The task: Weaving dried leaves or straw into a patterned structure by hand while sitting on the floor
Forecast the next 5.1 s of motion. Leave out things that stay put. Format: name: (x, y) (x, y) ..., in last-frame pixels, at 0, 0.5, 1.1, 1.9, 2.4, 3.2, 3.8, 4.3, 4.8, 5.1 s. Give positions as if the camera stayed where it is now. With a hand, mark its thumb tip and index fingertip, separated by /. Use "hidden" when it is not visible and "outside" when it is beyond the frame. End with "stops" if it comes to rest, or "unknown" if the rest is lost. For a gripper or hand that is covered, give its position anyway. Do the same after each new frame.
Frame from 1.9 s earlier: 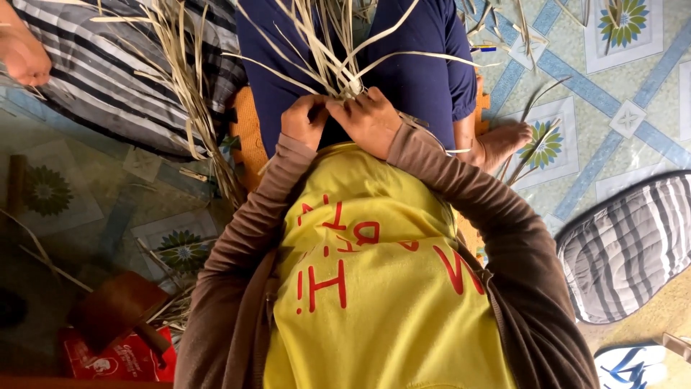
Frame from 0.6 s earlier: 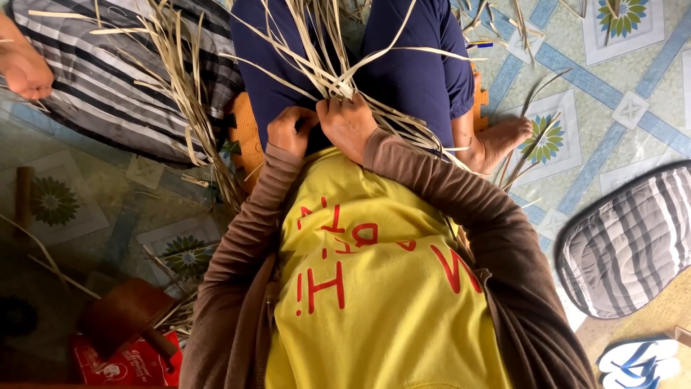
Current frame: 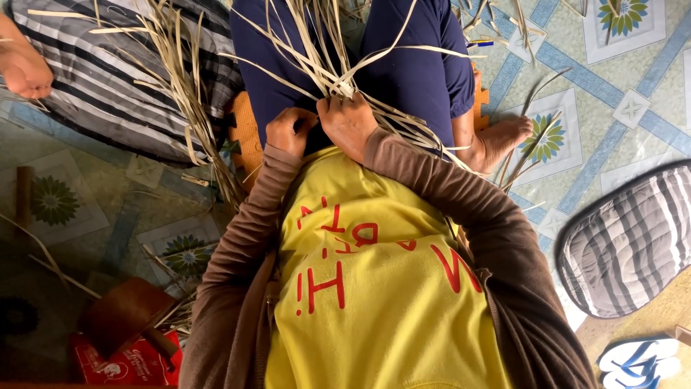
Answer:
partly woven bundle of dried leaf strips: (343, 85) (344, 85) (344, 93) (342, 94) (335, 97) (338, 92) (336, 95) (338, 95) (342, 91) (342, 89)
left hand: (312, 116)/(314, 117) (313, 117)/(314, 118) (327, 101)/(318, 98) (323, 105)/(325, 99) (323, 110)/(321, 107) (325, 103)/(322, 100) (342, 70)/(322, 93) (344, 72)/(325, 85) (347, 75)/(340, 86) (350, 81)/(339, 85)
right hand: (334, 105)/(330, 106) (337, 104)/(331, 106) (341, 132)/(350, 129) (344, 130)/(345, 127) (316, 90)/(310, 85) (340, 111)/(345, 83) (356, 113)/(347, 91) (341, 92)/(345, 90) (372, 108)/(372, 109) (352, 73)/(355, 72)

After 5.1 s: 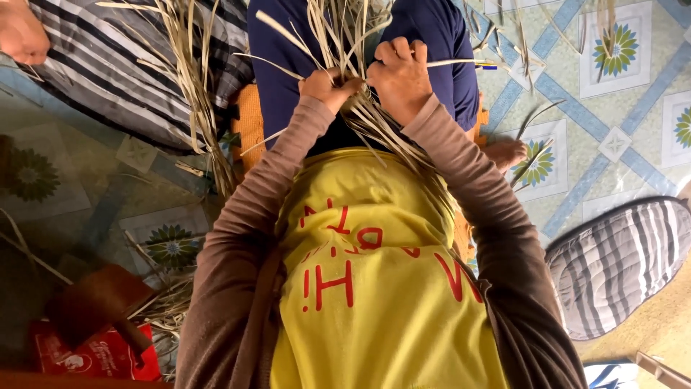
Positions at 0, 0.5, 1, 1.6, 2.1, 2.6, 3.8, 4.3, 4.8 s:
partly woven bundle of dried leaf strips: (356, 91) (353, 91) (351, 98) (350, 97) (350, 81) (354, 90) (361, 82) (357, 77) (395, 72)
left hand: (364, 84)/(351, 88) (365, 81)/(348, 89) (356, 75)/(344, 90) (344, 94)/(338, 93) (336, 90)/(332, 86) (340, 88)/(339, 93) (347, 80)/(340, 78) (344, 51)/(342, 41) (336, 70)/(339, 65)
right hand: (371, 76)/(374, 75) (372, 104)/(374, 108) (432, 197)/(430, 198) (354, 102)/(351, 100) (339, 108)/(329, 103) (362, 107)/(363, 111) (342, 127)/(386, 58) (363, 113)/(369, 106) (387, 110)/(370, 103)

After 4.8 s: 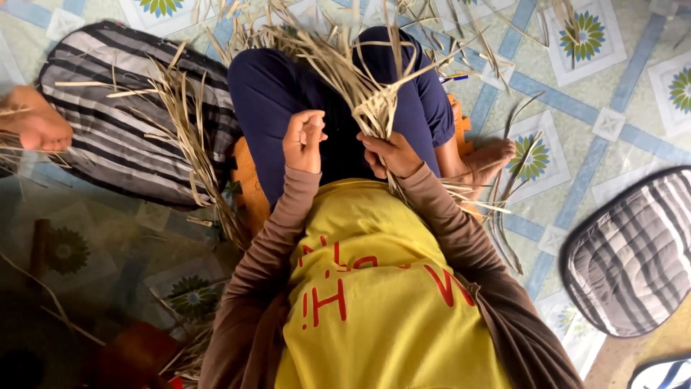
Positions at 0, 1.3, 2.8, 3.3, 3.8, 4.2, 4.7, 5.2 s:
partly woven bundle of dried leaf strips: (374, 109) (384, 133) (379, 131) (372, 121) stops
left hand: (319, 120)/(322, 114) (377, 135)/(364, 133) (367, 147)/(361, 136) (367, 167)/(367, 164) (369, 150)/(373, 126) (370, 149)/(377, 127) (375, 150)/(383, 123) (380, 168)/(386, 125)
right hand: (374, 143)/(358, 139) (371, 165)/(366, 172) (373, 176)/(373, 185) (396, 138)/(402, 124) (400, 136)/(402, 118) (397, 139)/(397, 119) (395, 139)/(396, 120) (388, 134)/(394, 125)

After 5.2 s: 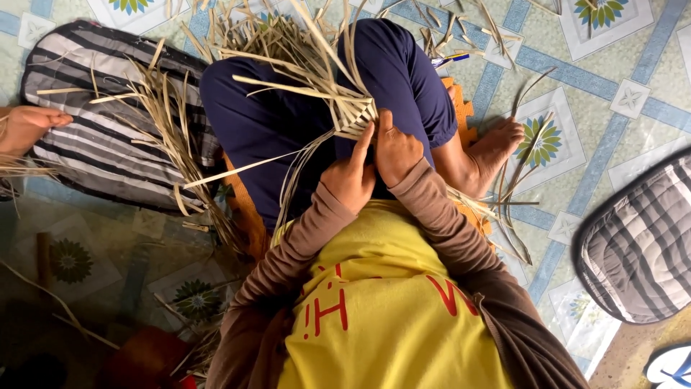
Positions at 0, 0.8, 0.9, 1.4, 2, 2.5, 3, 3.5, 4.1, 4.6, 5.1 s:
partly woven bundle of dried leaf strips: (354, 115) (357, 113) (355, 113) (356, 116) (351, 128) (362, 122) (373, 117) (364, 122) (357, 120) (342, 124) (327, 133)
left hand: (369, 165)/(371, 122) (374, 176)/(363, 126) (371, 174)/(359, 124) (374, 177)/(365, 131) (351, 162)/(354, 127) (358, 153)/(377, 130) (307, 150)/(348, 137) (311, 142)/(350, 128) (321, 147)/(350, 125) (299, 151)/(335, 130) (332, 144)/(292, 109)
right hand: (379, 126)/(385, 116) (374, 127)/(387, 117) (377, 127)/(387, 116) (376, 134)/(388, 119) (363, 156)/(368, 157) (373, 152)/(356, 156) (382, 133)/(368, 155) (375, 140)/(361, 160) (362, 140)/(361, 170) (346, 146)/(357, 174) (347, 156)/(343, 170)

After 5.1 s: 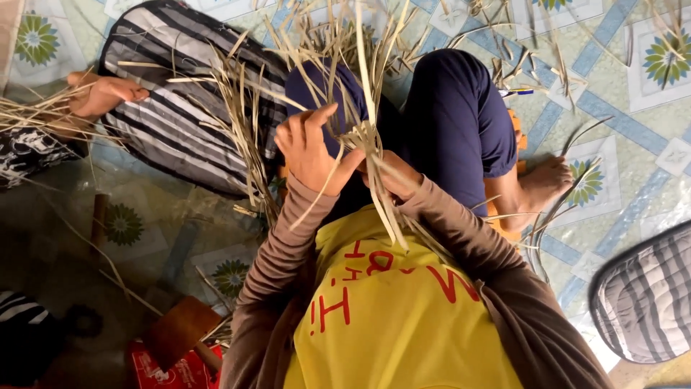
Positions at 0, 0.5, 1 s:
partly woven bundle of dried leaf strips: (362, 138) (340, 139) (344, 137)
left hand: (373, 144)/(340, 106) (341, 94)/(315, 104) (310, 138)/(312, 126)
right hand: (377, 162)/(371, 175) (351, 171)/(343, 181) (353, 167)/(348, 179)

